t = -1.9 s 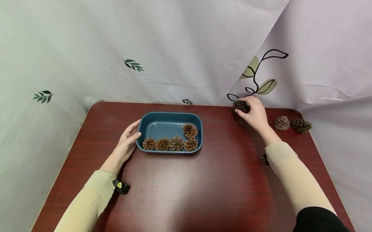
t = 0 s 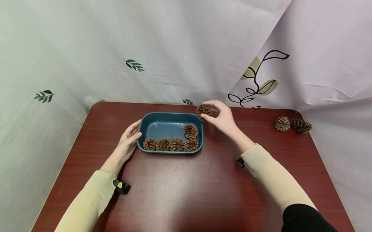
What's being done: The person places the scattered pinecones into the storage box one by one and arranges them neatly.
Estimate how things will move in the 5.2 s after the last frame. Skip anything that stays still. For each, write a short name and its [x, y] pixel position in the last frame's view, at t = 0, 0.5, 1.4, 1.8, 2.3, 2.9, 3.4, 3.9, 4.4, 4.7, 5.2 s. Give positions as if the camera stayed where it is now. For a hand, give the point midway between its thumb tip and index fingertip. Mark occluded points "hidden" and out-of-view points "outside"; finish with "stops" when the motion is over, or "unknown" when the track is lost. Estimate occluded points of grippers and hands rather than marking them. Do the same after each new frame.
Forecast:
brown pinecone: [203, 111] [193, 114] [176, 120] [174, 123] [174, 126] [175, 127] [175, 127] [178, 128] stops
right hand: [200, 109] [189, 111] [170, 118] [167, 122] [166, 127] [167, 128] [167, 128] [170, 129] stops

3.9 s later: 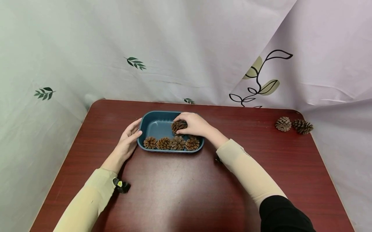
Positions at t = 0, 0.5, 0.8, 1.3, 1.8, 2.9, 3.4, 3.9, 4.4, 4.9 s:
right hand: [171, 128] [172, 128] [172, 127] [172, 126] [176, 120] [207, 116] [223, 119] [235, 120] [245, 123] [254, 126]

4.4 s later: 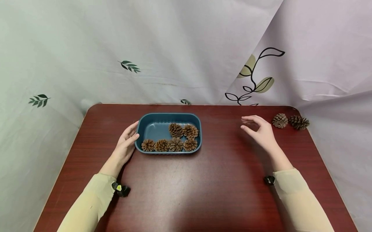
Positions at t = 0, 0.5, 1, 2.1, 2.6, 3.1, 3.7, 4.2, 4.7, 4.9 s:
right hand: [241, 122] [250, 124] [258, 125] [276, 118] [284, 114] [285, 112] [282, 113] [280, 115] stops

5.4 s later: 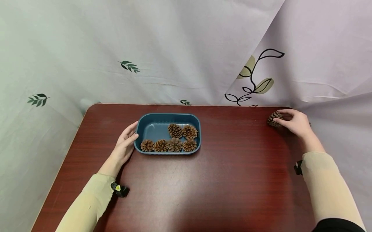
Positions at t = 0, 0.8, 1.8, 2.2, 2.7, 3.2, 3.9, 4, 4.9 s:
gray-brown pinecone: [275, 119] [265, 116] [248, 117] [240, 118] [232, 120] [222, 123] [206, 127] [203, 127] [185, 132]
right hand: [276, 116] [265, 114] [248, 114] [240, 115] [231, 118] [220, 121] [204, 125] [201, 125] [180, 130]

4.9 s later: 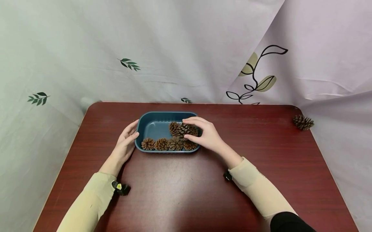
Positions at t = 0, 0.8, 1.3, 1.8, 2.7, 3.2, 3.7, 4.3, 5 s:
gray-brown pinecone: [185, 131] [167, 131] [160, 128] [158, 128] [161, 129] stops
right hand: [181, 129] [160, 131] [154, 128] [151, 128] [153, 131] [154, 131] [155, 130] [157, 130] [160, 126]

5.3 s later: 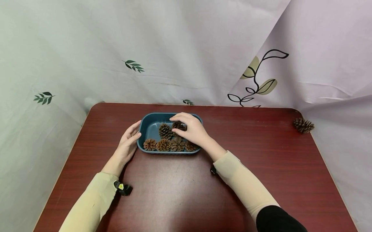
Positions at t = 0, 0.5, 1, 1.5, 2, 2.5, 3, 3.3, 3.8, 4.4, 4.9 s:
right hand: [167, 126] [182, 123] [197, 121] [208, 122] [221, 122] [235, 123] [248, 125] [253, 125] [260, 125] [272, 123] [284, 120]

